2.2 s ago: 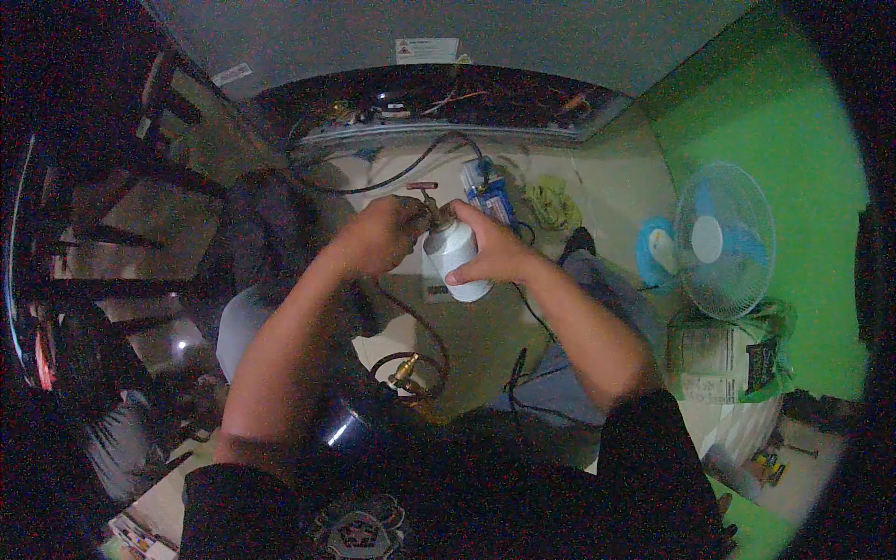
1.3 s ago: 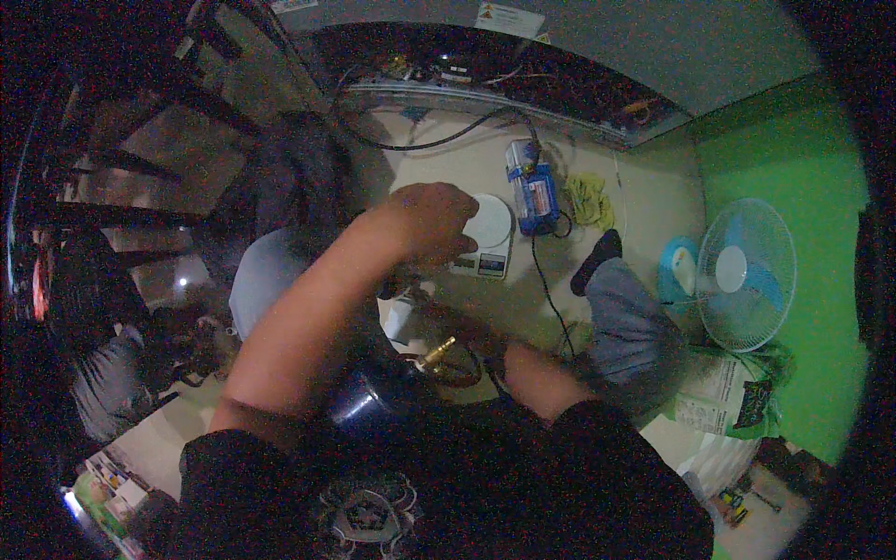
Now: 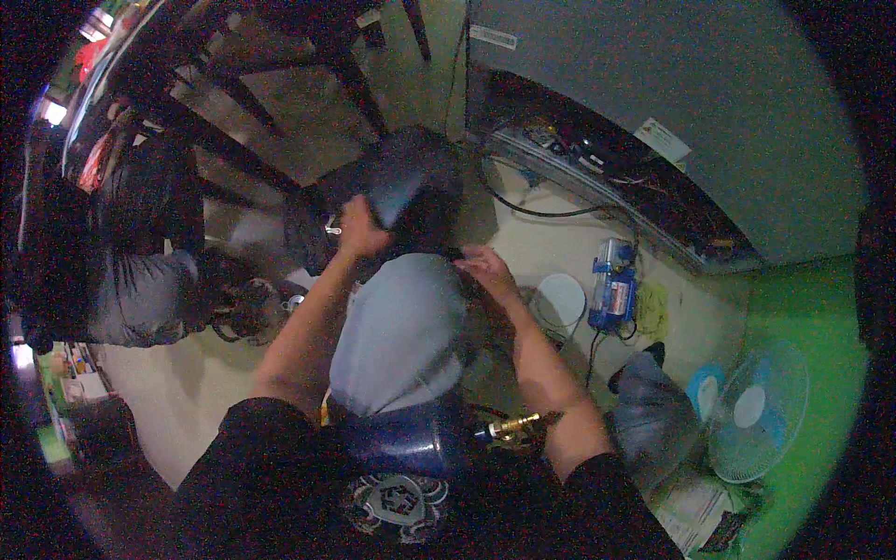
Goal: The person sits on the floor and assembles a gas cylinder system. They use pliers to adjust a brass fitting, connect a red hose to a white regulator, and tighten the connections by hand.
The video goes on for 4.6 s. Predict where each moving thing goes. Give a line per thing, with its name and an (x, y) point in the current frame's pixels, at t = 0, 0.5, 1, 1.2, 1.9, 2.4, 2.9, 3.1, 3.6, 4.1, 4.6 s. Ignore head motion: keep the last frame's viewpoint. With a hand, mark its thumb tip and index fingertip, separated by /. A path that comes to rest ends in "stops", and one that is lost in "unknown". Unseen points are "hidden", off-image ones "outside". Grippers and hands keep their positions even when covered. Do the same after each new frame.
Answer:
black smartphone: (393, 199) (509, 252) (530, 277) (537, 265) (545, 369) (597, 375) (572, 380) (568, 382) (562, 382) (561, 364) (559, 362)
left hand: (390, 233)/(366, 202) (365, 172)/(357, 161) (333, 198)/(332, 192) (327, 230)/(327, 223) (378, 219)/(371, 214) (405, 172)/(394, 170) (369, 220)/(365, 213) (329, 171)/(325, 164) (352, 197)/(351, 185) (381, 196)/(377, 191) (367, 202)/(360, 198)
right hand: (463, 263)/(460, 250) (512, 245)/(503, 226) (534, 270)/(526, 251) (538, 259)/(522, 239) (546, 417)/(510, 369) (602, 424)/(554, 372) (570, 430)/(532, 375) (565, 427)/(531, 379) (562, 421)/(527, 372) (561, 408)/(527, 349) (559, 404)/(525, 348)

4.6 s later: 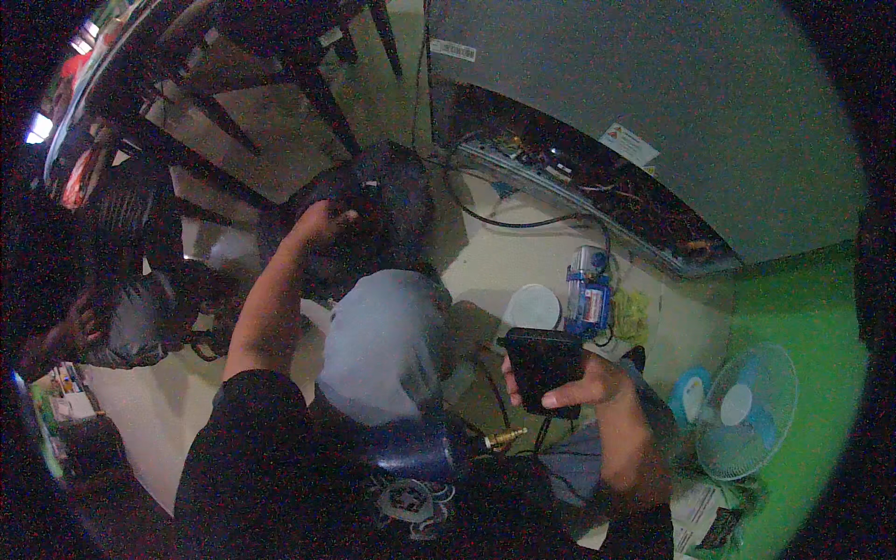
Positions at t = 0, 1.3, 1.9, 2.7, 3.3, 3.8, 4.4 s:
black smartphone: (545, 370) (545, 361) (539, 373) (552, 338) (554, 349) (551, 347) (555, 331)
left hand: (349, 219)/(341, 215) (364, 214)/(356, 199) (373, 217)/(374, 209) (356, 204)/(362, 194) (325, 212)/(334, 199) (341, 220)/(355, 206) (360, 171)/(355, 131)
right hand: (546, 410)/(511, 358) (549, 398)/(515, 351) (543, 412)/(510, 362) (550, 371)/(516, 318) (555, 389)/(520, 334) (554, 383)/(518, 329) (556, 350)/(529, 307)

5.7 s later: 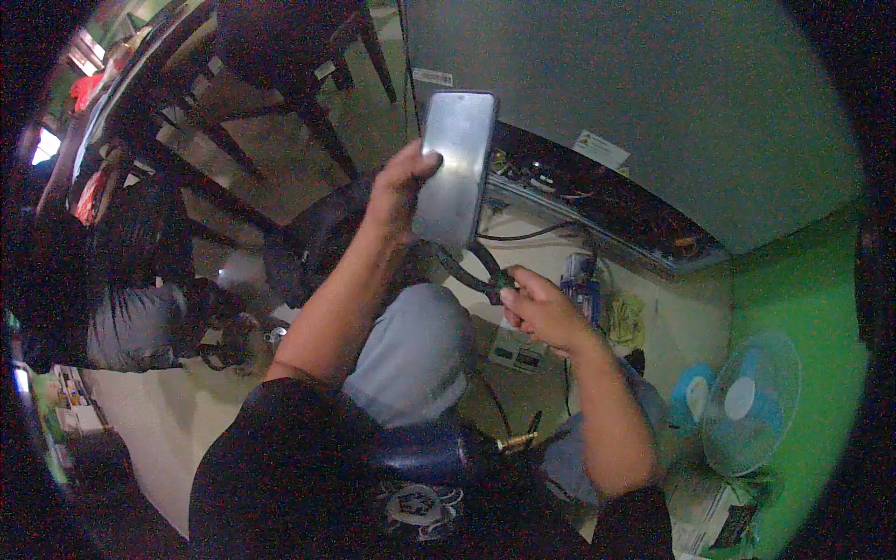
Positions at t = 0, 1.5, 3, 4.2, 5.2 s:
black smartphone: (455, 168) (351, 233) stops
green-handled long-nose pliers: (500, 284) (509, 273) (614, 239) (617, 237) (671, 298)
black backpack: (322, 238) (322, 238) (371, 224) (380, 221) (390, 222)
left hand: (435, 157)/(450, 143) (496, 269)/(477, 255) (428, 218)/(430, 191) (420, 197)/(421, 189) (377, 233)/(368, 222)
right hand: (497, 293)/(494, 281) (527, 281)/(518, 263) (618, 234)/(594, 244) (620, 233)/(596, 243) (652, 324)/(646, 303)

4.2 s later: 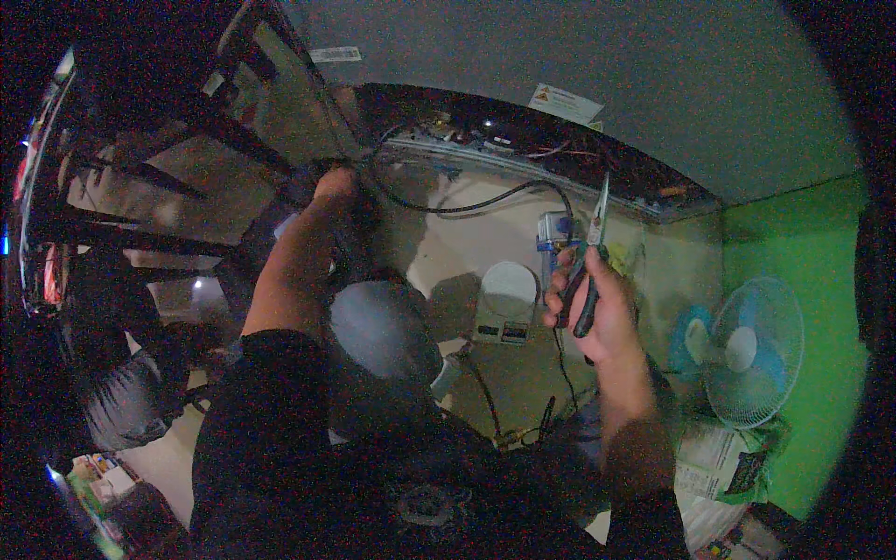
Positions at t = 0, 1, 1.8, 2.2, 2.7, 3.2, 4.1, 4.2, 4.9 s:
dark blue gas cylinder with brass fitting: (408, 473) (408, 473) (408, 473) (408, 473) (408, 473) (408, 473) (341, 491) (343, 489) (358, 484)
green-handled long-nose pliers: (592, 252) (661, 342) (638, 332) (619, 319) (601, 320) (624, 335) (503, 432) stops
black backpack: (308, 224) (320, 226) (304, 224) (297, 227) (281, 241) (289, 251) (287, 244) stops
left hand: (348, 186)/(349, 175) (306, 241)/(295, 230) (296, 238)/(285, 222) (301, 234)/(292, 211) (242, 245)/(230, 243) (226, 287)/(221, 280) (441, 518)/(436, 462) (441, 516)/(433, 459) (444, 524)/(454, 464)
right hand: (596, 249)/(563, 259) (634, 376)/(629, 345) (612, 361)/(605, 331) (594, 346)/(587, 314) (582, 347)/(570, 317) (608, 364)/(597, 333) (511, 460)/(511, 434) (512, 462)/(513, 438) (511, 474)/(493, 459)

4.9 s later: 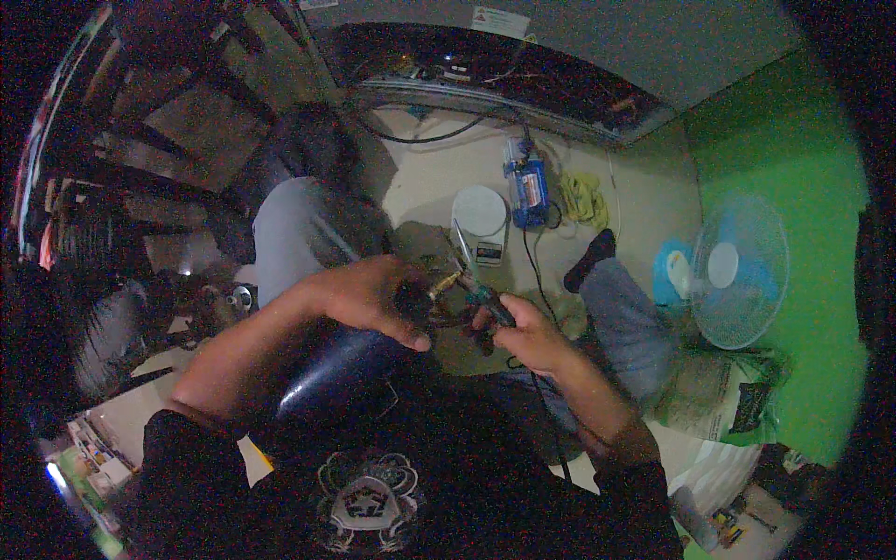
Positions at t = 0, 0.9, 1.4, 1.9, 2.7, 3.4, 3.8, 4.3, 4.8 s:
left hand: (422, 353)/(434, 302) (419, 341)/(427, 293) (425, 343)/(437, 299) (413, 355)/(432, 301) (393, 350)/(413, 299) (420, 337)/(438, 289) (423, 331)/(444, 291) (423, 326)/(447, 287) (422, 345)/(449, 296)
right hand: (495, 338)/(474, 320) (494, 325)/(490, 308) (487, 329)/(486, 311) (481, 329)/(476, 295) (471, 312)/(464, 282) (497, 329)/(486, 305) (462, 308)/(461, 276) (466, 306)/(460, 268) (474, 310)/(469, 284)

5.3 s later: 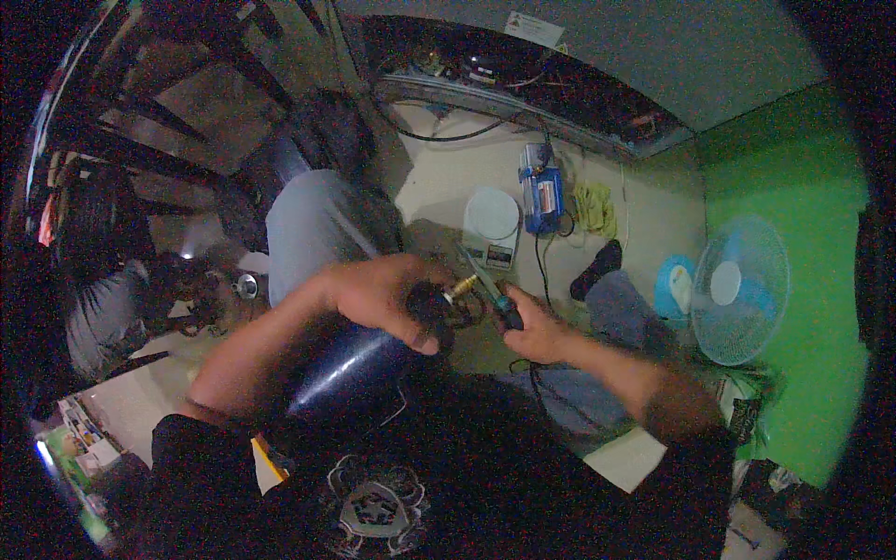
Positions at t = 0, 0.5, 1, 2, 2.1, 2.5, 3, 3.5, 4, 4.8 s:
dark blue gas cylinder with brass fitting: (351, 374) (345, 368) (349, 372) (359, 341) (355, 348) (360, 340) (362, 336) (360, 340) (363, 364) (361, 364)
green-handled long-nose pliers: (501, 302) (501, 300) (500, 313) (484, 287) (493, 304) (489, 290) (501, 298) (507, 296) (517, 316) (514, 310)
left hand: (430, 355)/(457, 306) (432, 350)/(458, 307) (432, 351)/(463, 303) (417, 334)/(444, 286) (419, 336)/(447, 291) (416, 326)/(454, 285) (422, 330)/(466, 285) (427, 329)/(461, 291) (430, 356)/(471, 307) (433, 352)/(471, 313)
right hand: (496, 331)/(485, 295) (511, 343)/(502, 311) (509, 356)/(495, 327) (484, 318)/(477, 288) (494, 339)/(485, 319) (486, 307)/(482, 269) (493, 316)/(493, 284) (507, 330)/(502, 301) (514, 352)/(504, 329) (513, 343)/(505, 318)

